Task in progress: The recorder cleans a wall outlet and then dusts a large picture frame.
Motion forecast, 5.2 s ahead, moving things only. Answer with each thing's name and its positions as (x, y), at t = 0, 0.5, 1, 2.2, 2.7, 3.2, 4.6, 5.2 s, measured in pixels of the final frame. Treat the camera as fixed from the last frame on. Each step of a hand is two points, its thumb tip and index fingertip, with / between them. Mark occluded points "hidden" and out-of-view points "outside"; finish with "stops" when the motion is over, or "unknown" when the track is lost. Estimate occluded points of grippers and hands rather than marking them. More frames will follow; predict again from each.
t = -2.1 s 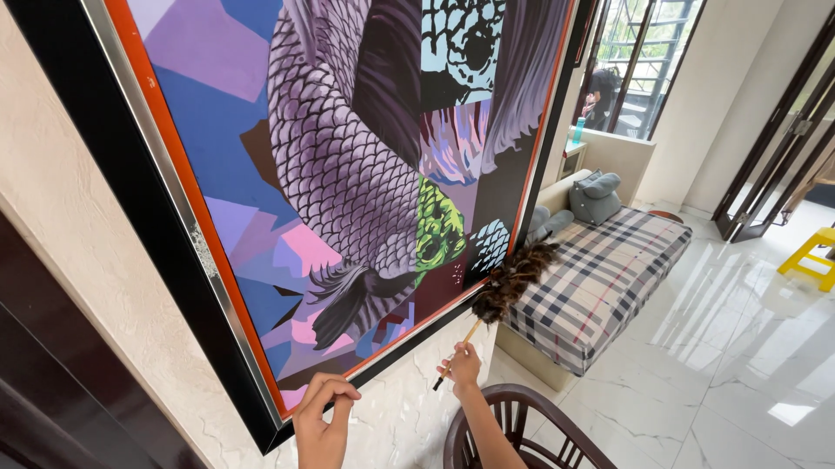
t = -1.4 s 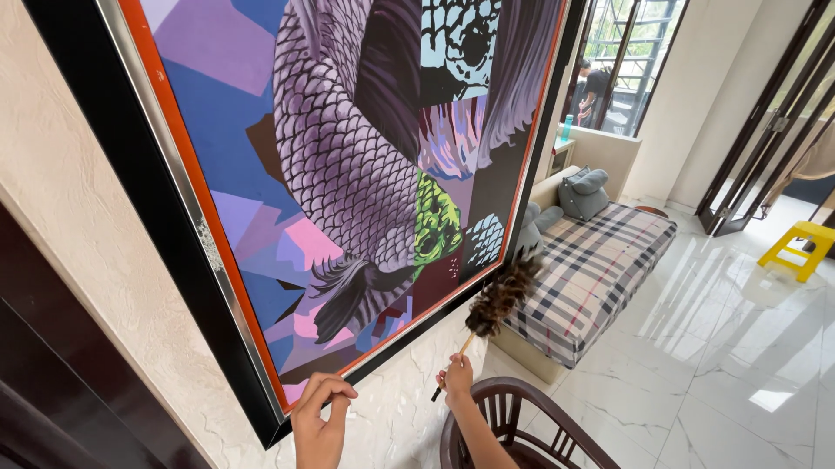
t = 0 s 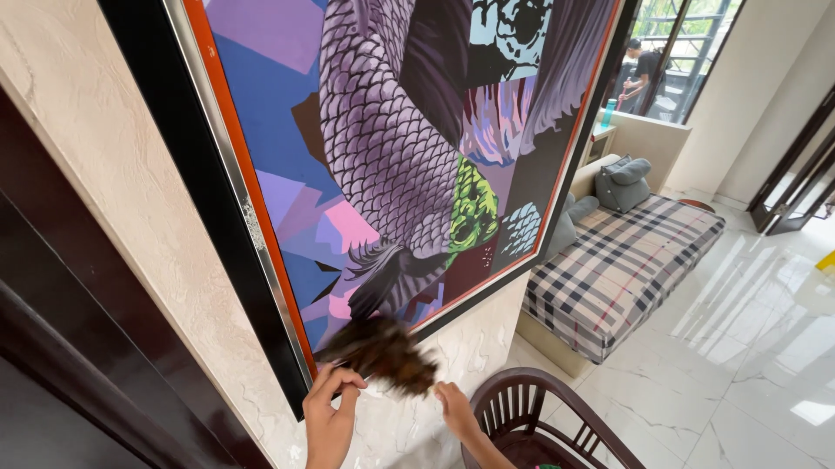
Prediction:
brown feather duster: (390, 360) (465, 301) (409, 338) (379, 369) (361, 393) (441, 255) (326, 368) (285, 391)
left hand: (353, 386)/(358, 386) (364, 393)/(371, 392) (369, 399)/(378, 399) outside unknown
right hand: (437, 390)/(436, 388) (450, 371)/(446, 373) (457, 373)/(454, 369) (473, 359)/(459, 356) (472, 345)/(451, 339) (472, 323)/(464, 316) (428, 370)/(414, 361) (421, 361)/(404, 354)

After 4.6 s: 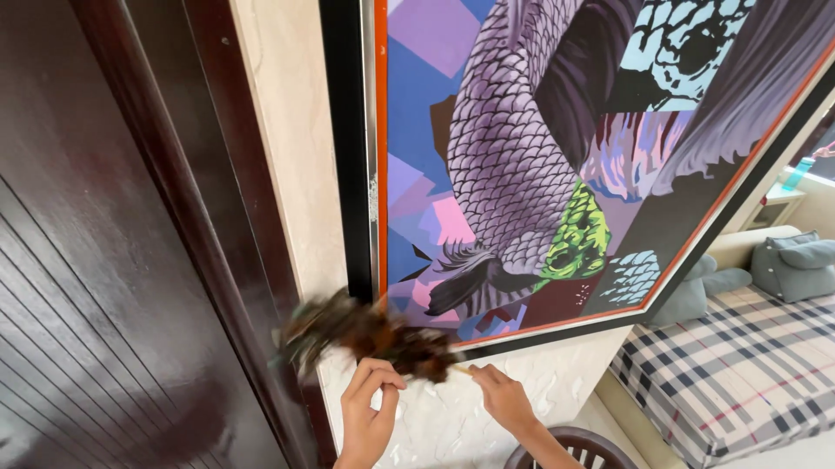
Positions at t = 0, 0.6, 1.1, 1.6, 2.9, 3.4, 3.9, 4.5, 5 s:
brown feather duster: (389, 344) (349, 350) (417, 337) (569, 197) (513, 358) (496, 365) (618, 356) (643, 305) (721, 76)
left hand: (393, 386)/(399, 388) (406, 390)/(411, 393) (398, 394)/(404, 398) (395, 396)/(400, 400) (430, 393)/(434, 396) (434, 391)/(439, 393) (443, 392)/(449, 392) (456, 371)/(461, 373) (442, 353)/(446, 357)
right hand: (482, 382)/(471, 369) (477, 371)/(462, 358) (500, 367)/(496, 358) (513, 307)/(513, 304) (497, 421)/(494, 427) (501, 424)/(493, 420) (536, 397)/(532, 398) (568, 361)/(562, 363) (623, 214)/(616, 212)

